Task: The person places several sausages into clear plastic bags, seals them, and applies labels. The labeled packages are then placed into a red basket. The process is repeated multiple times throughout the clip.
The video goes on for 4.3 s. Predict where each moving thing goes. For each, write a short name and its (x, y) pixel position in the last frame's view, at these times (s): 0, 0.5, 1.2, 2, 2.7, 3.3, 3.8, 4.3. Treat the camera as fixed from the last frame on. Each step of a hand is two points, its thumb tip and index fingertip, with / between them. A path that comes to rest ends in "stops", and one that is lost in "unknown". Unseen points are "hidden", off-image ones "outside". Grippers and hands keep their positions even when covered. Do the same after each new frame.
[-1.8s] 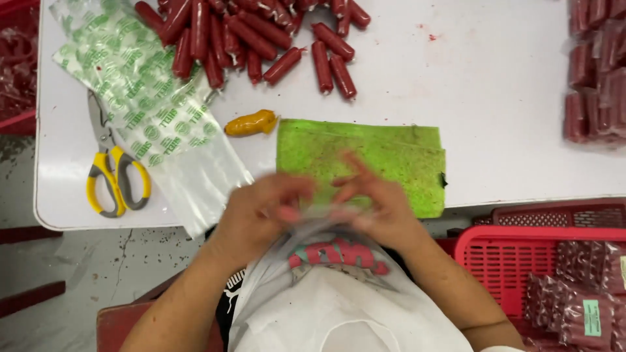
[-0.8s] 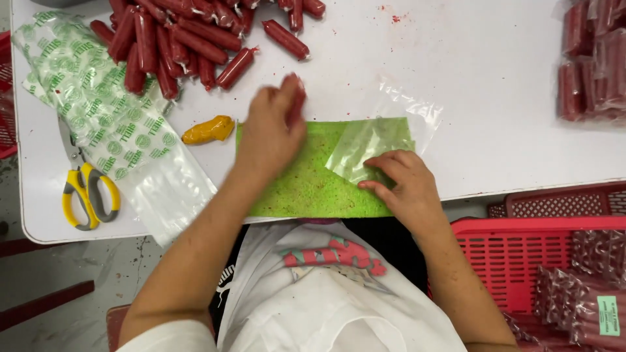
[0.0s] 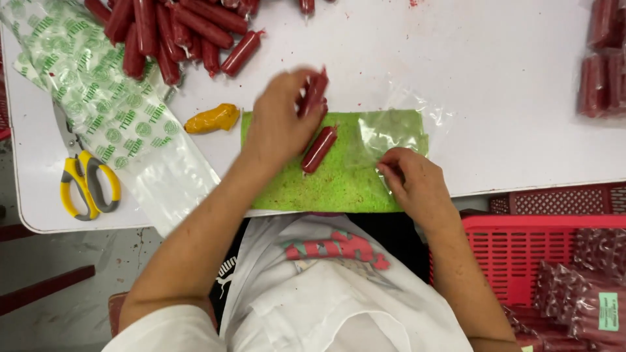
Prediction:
clear plastic bag: (403, 129) (406, 131) (408, 135) (394, 150) (389, 151) (375, 146) (342, 148) (336, 137)
pair of red sausages: (316, 147) (316, 147) (350, 212) (347, 193) (344, 186) (384, 162) (365, 163) (362, 158)
red sausage: (314, 93) (306, 126) (334, 192) (333, 184) hidden hidden (357, 145) (348, 129)
red sausage: (242, 53) (254, 48) (329, 171) (339, 170) (359, 148) (382, 127) (354, 122) (343, 114)
left hand: (315, 108)/(317, 78) (256, 68)/(253, 43) (329, 214)/(350, 153) (353, 204)/(348, 162) (351, 203)/(358, 144) (353, 180)/(358, 140) (338, 183)/(350, 154) (360, 160)/(353, 141)
right hand: (381, 172)/(381, 165) (389, 182)/(371, 183) (363, 188)/(361, 165) (378, 201)/(358, 161) (361, 195)/(335, 152) (328, 200)/(302, 175) (389, 155)/(397, 131) (370, 146)/(368, 124)

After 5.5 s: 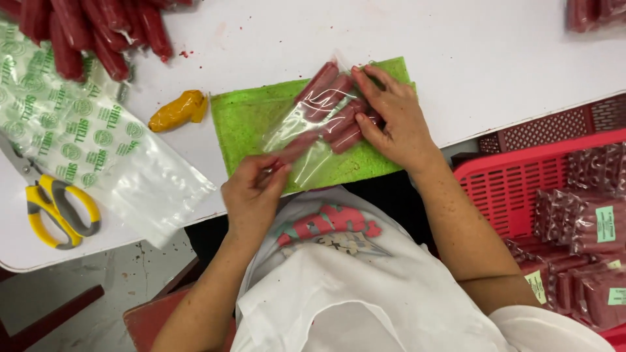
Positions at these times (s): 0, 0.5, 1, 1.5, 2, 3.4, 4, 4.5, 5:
clear plastic bag: (315, 125) (333, 105) (348, 88) (342, 108) (342, 112) (333, 112) stops
pair of red sausages: (349, 127) (359, 115) (377, 90) (371, 88) (368, 105) hidden hidden hidden hidden
red sausage: (330, 98) (332, 87) (346, 69) (332, 88) (330, 94) hidden hidden hidden hidden
red sausage: (316, 85) (320, 73) (334, 59) (314, 95) (313, 92) hidden hidden hidden hidden
red sausage: (293, 152) (325, 117) (362, 78) (348, 87) (346, 98) (359, 110) stops
left hand: (283, 169)/(276, 160) (311, 147)/(304, 132) (325, 132)/(317, 147) (319, 159)/(309, 164) (332, 136)/(337, 116) (241, 176)/(194, 134) (271, 165)/(260, 141) (259, 155)/(234, 129) (264, 132)/(253, 126)
right hand: (359, 115)/(357, 71) (390, 62)/(371, 15) (420, 31)/outside (318, 126)/(312, 105) (363, 160)/(360, 154) outside unknown

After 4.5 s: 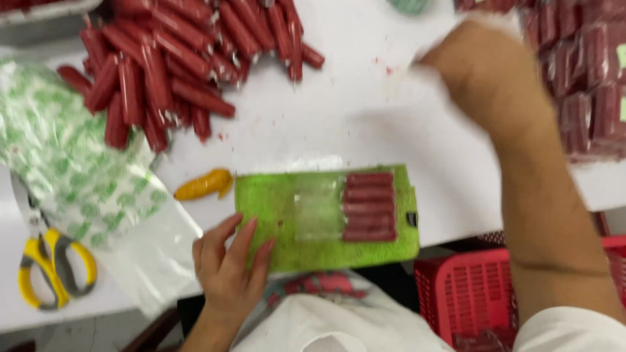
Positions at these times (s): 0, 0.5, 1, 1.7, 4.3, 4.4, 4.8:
pale green paper label: hidden (278, 209) (353, 201) (364, 205) hidden hidden hidden
left hand: (277, 244)/(261, 222) (279, 216)/(268, 209) (350, 208)/(341, 217) (327, 208)/(324, 216) (317, 254)/(308, 209) (319, 254)/(309, 209) (293, 292)/(279, 251)
right hand: (435, 46)/(436, 63) (369, 257)/(367, 178) (368, 254)/(372, 181) (375, 216)/(352, 169) unknown

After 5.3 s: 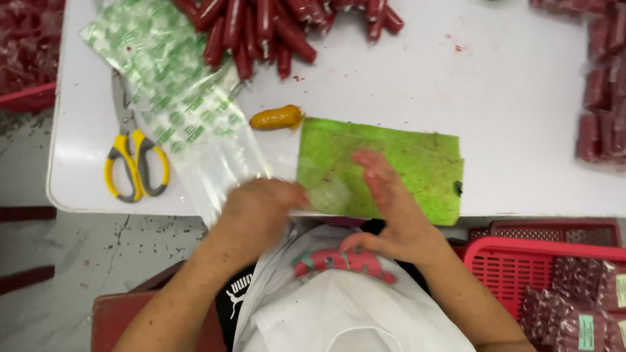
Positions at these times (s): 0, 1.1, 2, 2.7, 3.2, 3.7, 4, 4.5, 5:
clear plastic bag: (321, 188) (433, 153) (437, 138) (446, 142) (441, 153) (443, 144) stops
red sausage: hidden hidden (371, 99) (388, 164) stops
red sausage: hidden hidden hidden (355, 145) (335, 120) (284, 87) stops
red sausage: hidden hidden (358, 68) (358, 68) (358, 68) (364, 87) (379, 152) (377, 161) (377, 161)
red sausage: hidden hidden (334, 48) (334, 48) (334, 48) (334, 48) (334, 48) (347, 96) (360, 157)
left hand: (293, 209)/(305, 198) outside (352, 122)/(362, 88) (361, 159)/(360, 137) (330, 142)/(341, 112) (350, 104)/(351, 93) (372, 175)/(369, 158) (346, 107)/(350, 87) (359, 92)/(360, 72)
right hand: (338, 253)/(358, 167) (431, 202)/(429, 183) (425, 187)/(414, 179) (422, 186)/(421, 177) (428, 184)/(411, 183) (432, 182)/(411, 181) (430, 182)/(411, 178) (427, 188)/(413, 178) (427, 190)/(412, 178)

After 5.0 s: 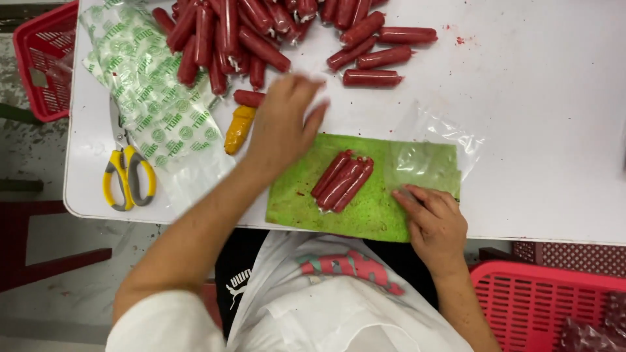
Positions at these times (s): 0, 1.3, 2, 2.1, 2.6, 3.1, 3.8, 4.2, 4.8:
clear plastic bag: (432, 154) (418, 157) (427, 179) (423, 173) (411, 180) (395, 183) (376, 176) (378, 167) (375, 175)
red sausage: (354, 185) (349, 271) (363, 224) (358, 209) (398, 210) (401, 208) (390, 203) (389, 197) (388, 204)
red sausage: (341, 183) (352, 259) (360, 215) (354, 197) (395, 194) (400, 196) (388, 189) (386, 183) (384, 191)
red sausage: (331, 174) (352, 245) (355, 189) (355, 183) (379, 182) (404, 180) (390, 170) (392, 157) (388, 163)
red sausage: (363, 28) (365, 238) (380, 201) (381, 197) (389, 178) (400, 164) (392, 154) (395, 143) (390, 147)
red sausage: (383, 57) (383, 57) (383, 57) (383, 57) (383, 57) (383, 57) (383, 57) (383, 57) (350, 67)
left hand: (327, 105)/(325, 84) (342, 280)/(380, 223) (385, 234)/(387, 191) (376, 218)/(366, 171) (368, 230)/(380, 185) (376, 210)/(368, 198) (343, 193)/(367, 178) (350, 185)/(368, 172) (334, 77)/(343, 91)
right hand: (414, 208)/(394, 195) (399, 218)/(389, 182) (382, 230)/(365, 185) (379, 222)/(366, 180) (371, 229)/(361, 182) (430, 203)/(429, 191) (415, 184)/(423, 162) (410, 180)/(408, 164) (407, 179)/(416, 145)

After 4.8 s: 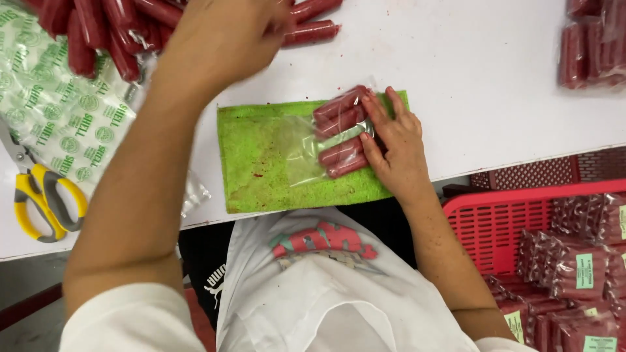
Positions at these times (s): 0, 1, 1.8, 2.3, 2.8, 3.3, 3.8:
clear plastic bag: (331, 137) (330, 132) (358, 131) (349, 133) (332, 127) (339, 138) (348, 130)
red sausage: (349, 164) (350, 164) (387, 139) (385, 125) (367, 114) (371, 129) (381, 124)
red sausage: (342, 152) (344, 152) (375, 133) (369, 122) (353, 109) (358, 122) (367, 117)
red sausage: (341, 121) (339, 120) (350, 111) (336, 118) (323, 104) (328, 108) (338, 104)
red sausage: (339, 104) (336, 102) (340, 100) (321, 122) (305, 104) (311, 104) (322, 102)
red sausage: (279, 18) (323, 138) (362, 124) (352, 118) (339, 104) (342, 111) (353, 108)
left hand: (261, 32)/(275, 48) (316, 156)/(312, 143) (341, 174)/(313, 183) (322, 184)/(312, 188) (305, 181)/(293, 177) (353, 146)/(341, 134) (364, 148)/(346, 142)
right hand: (363, 135)/(366, 96) (361, 134)/(362, 95) (468, 112)/(491, 44) (329, 156)/(320, 137) (311, 136)/(297, 126) (357, 189)/(352, 190) (356, 189)/(353, 188)

